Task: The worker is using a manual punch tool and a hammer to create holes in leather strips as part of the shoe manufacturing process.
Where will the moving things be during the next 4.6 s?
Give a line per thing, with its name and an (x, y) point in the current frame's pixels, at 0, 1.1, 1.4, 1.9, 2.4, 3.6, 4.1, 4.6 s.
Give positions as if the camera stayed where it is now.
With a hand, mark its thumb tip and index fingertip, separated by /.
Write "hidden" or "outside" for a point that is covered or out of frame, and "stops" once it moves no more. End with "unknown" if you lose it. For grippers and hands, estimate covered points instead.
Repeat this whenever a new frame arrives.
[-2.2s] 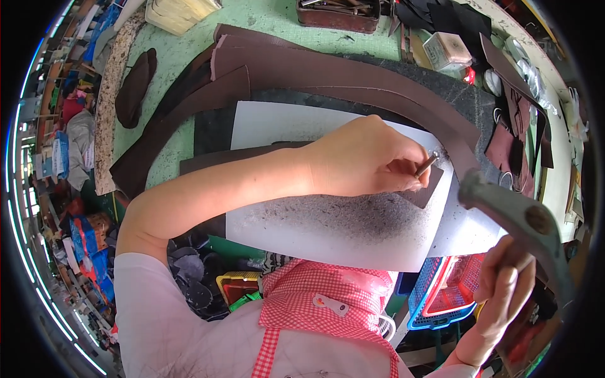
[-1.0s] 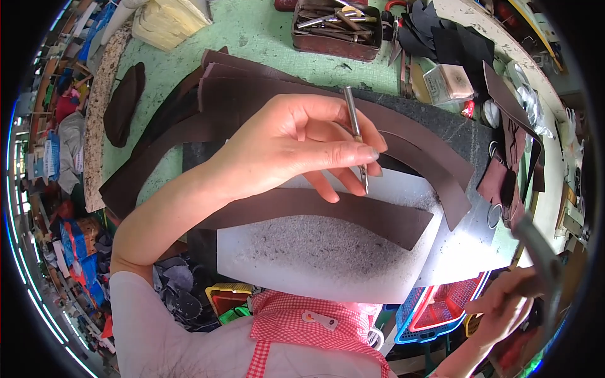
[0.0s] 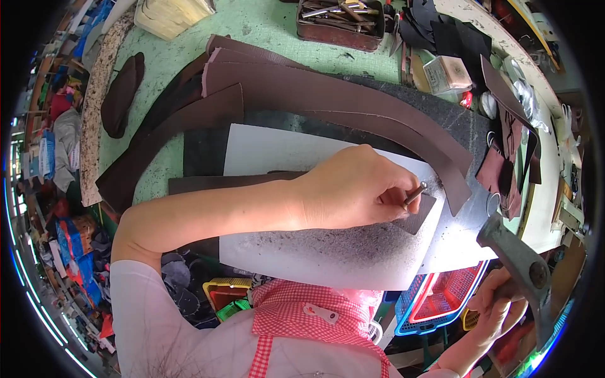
metal hammer with wooden handle: (527, 267) (500, 243) (518, 248) (474, 245) (515, 269) (471, 225) (507, 244) (524, 226)
thin metal hole punch: (414, 195) (408, 179) (409, 184) (403, 219) (408, 221) (376, 163) (398, 180) (394, 174)
left hand: (402, 213)/(403, 207) (396, 202)/(401, 196) (396, 207)/(400, 200) (386, 218)/(390, 206) (389, 216)/(392, 205) (369, 195)/(375, 188) (383, 203)/(387, 194) (382, 195)/(386, 189)
right hand: (499, 305)/(487, 292) (481, 289)/(474, 265) (498, 292)/(484, 270) (473, 273)/(475, 264) (469, 292)/(470, 263) (458, 263)/(458, 250) (472, 289)/(481, 253) (493, 278)/(482, 262)

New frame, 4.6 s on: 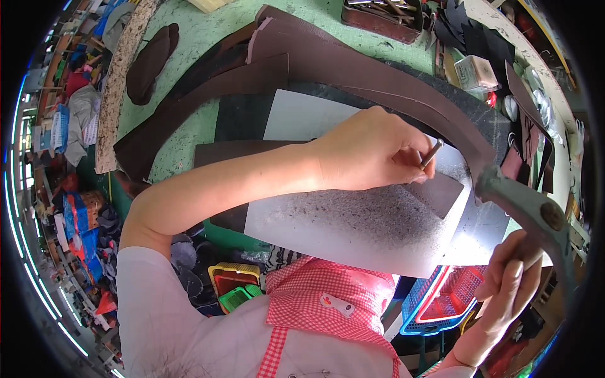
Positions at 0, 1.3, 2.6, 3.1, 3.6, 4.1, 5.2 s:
metal hammer with wooden handle: (543, 215) (554, 203) (485, 168) (561, 251) (558, 263) (563, 264) (482, 300)
thin metal hole punch: (430, 155) (421, 146) (248, 144) (357, 112) (458, 163) (458, 192) (502, 73)
curved brown leather strip: (284, 145) (284, 145) (299, 161) (369, 163) (369, 163) (369, 163) (512, 173)
left hand: (418, 175)/(421, 169) (407, 170)/(412, 163) (253, 162)/(257, 157) (362, 133)/(364, 126) (453, 184)/(455, 179) (446, 198)/(445, 190) (473, 86)/(505, 77)
right hand: (515, 263)/(503, 251) (544, 246)/(523, 246) (456, 206)/(470, 189) (543, 271)/(543, 244) (521, 305)/(544, 263) (511, 285)/(527, 255) (453, 291)/(474, 274)

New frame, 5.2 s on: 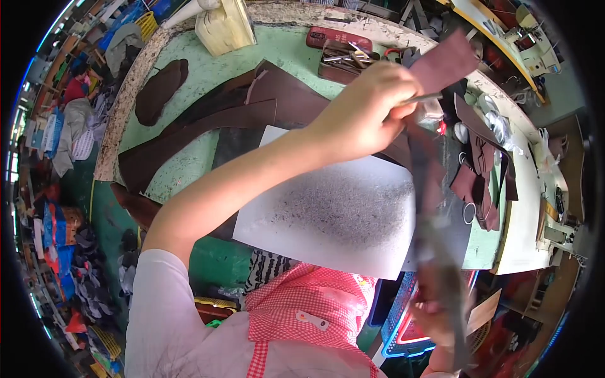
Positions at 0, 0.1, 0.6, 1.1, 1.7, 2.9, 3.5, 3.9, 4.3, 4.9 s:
metal hammer with wooden handle: (446, 279) (379, 285) (379, 128) (387, 152) (461, 178) (415, 239) (433, 230) (466, 220) (449, 216) (458, 205)
thin metal hole punch: (422, 98) (393, 105) (376, 203) (320, 168) (260, 163) (369, 136) (378, 183) (380, 185) (384, 185) (375, 181)
curved brown leather strip: (425, 156) (372, 175) (372, 176) (331, 175) (312, 178) (280, 173) stops
left hand: (403, 113)/(422, 100) (375, 119)/(376, 111) (357, 230)/(356, 203) (319, 202)/(302, 190) (253, 181)/(249, 168) (379, 141)/(380, 145) (372, 199)/(378, 194) (377, 201)/(380, 197) (371, 205)/(374, 199) (366, 201)/(371, 193)
right hand: (416, 275)/(433, 259) (380, 305)/(391, 290) (403, 161)/(388, 144) (407, 157)/(407, 131) (440, 201)/(447, 179) (415, 254)/(415, 251) (430, 247)/(428, 244) (456, 253)/(456, 228) (441, 252)/(441, 237) (450, 237)/(441, 228)

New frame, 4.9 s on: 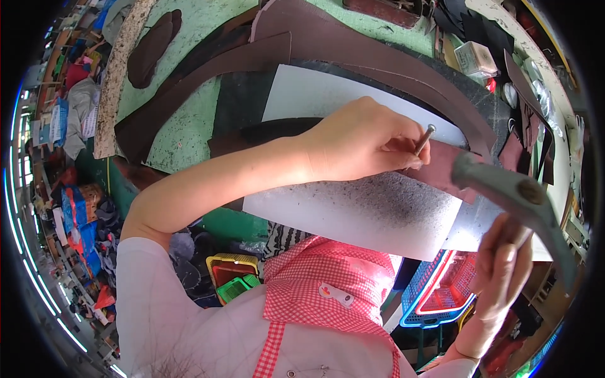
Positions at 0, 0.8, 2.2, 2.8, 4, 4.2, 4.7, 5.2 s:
metal hammer with wooden handle: (523, 197) (546, 191) (562, 191) (502, 164) (466, 174) (476, 135) (493, 179) (495, 214)
thin metal hole punch: (423, 142) (414, 137) (404, 142) (399, 134) (377, 155) (368, 113) (456, 158) (496, 45)
curved brown leather strip: (293, 127) (293, 127) (293, 127) (293, 127) (293, 127) (387, 152) (342, 137) (297, 130)
left hand: (411, 167)/(417, 157) (405, 158)/(410, 152) (394, 164)/(399, 153) (378, 159)/(387, 149) (366, 158)/(376, 146) (366, 135)/(375, 130) (450, 179)/(454, 173) (492, 53)/(491, 47)
right hand: (511, 238)/(496, 217) (526, 254)/(503, 249) (505, 262)/(495, 251) (499, 239)/(485, 237) (464, 211)/(473, 177) (449, 187)/(457, 158) (496, 202)/(503, 194) (484, 239)/(489, 234)

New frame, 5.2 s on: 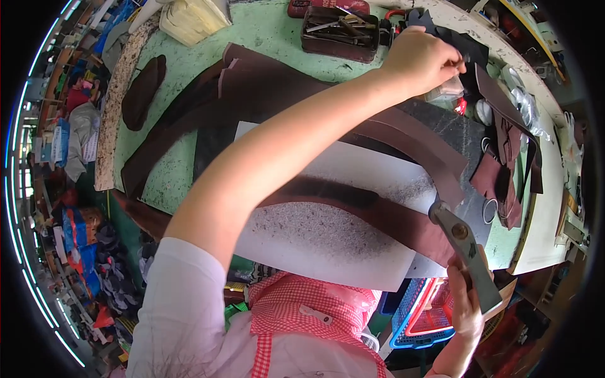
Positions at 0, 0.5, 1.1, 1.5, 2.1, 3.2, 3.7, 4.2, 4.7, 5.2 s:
metal hammer with wooden handle: (463, 241) (432, 249) (519, 277) (522, 252) (473, 238) (525, 247) (503, 236) (502, 239) (475, 228) (450, 220)
thin metal hole punch: (460, 62) (383, 168) (404, 228) (394, 203) (390, 202) (379, 205) (383, 209) (373, 208) (359, 173) (363, 176)
left hand: (457, 73)/(456, 66) (382, 192)/(390, 184) (386, 235)/(389, 216) (379, 216)/(388, 207) (369, 213)/(375, 203) (368, 220)/(376, 207) (360, 211)/(366, 201) (358, 212)/(361, 201) (352, 195)/(360, 189) (345, 199)/(347, 190)
right hand: (451, 267)/(457, 261) (420, 272)/(424, 262) (459, 303)/(465, 270) (472, 310)/(472, 285) (451, 282)/(449, 256) (448, 320)/(441, 317) (462, 287)/(461, 289) (412, 285)/(427, 281) (474, 272)/(461, 258) (441, 282)/(447, 253)

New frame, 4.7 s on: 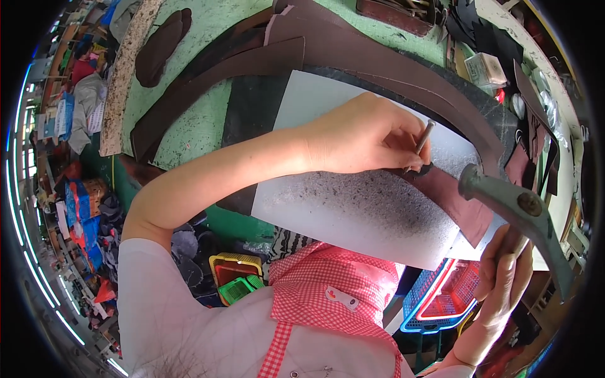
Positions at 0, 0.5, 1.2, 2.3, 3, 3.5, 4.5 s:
metal hammer with wooden handle: (523, 210) (499, 201) (550, 194) (570, 187) hidden (514, 181) (497, 125)
thin metal hole punch: (422, 142) (426, 145) (415, 144) (399, 133) (402, 152) (412, 142) (335, 29)
curved brown leather strip: (421, 178) (421, 178) (421, 178) (421, 178) (421, 178) (421, 178) (371, 63)
left hand: (414, 164)/(420, 159) (405, 168)/(408, 158) (404, 164)/(409, 156) (390, 154)/(395, 149) (388, 171)/(392, 159) (391, 168)/(379, 145) (326, 62)/(324, 33)
right hand: (524, 250)/(506, 238) (493, 260)/(489, 234) (476, 323)/(472, 304) (553, 304)/(541, 275) (548, 305)/(538, 270) (502, 216)/(498, 195) (503, 153)/(508, 138)

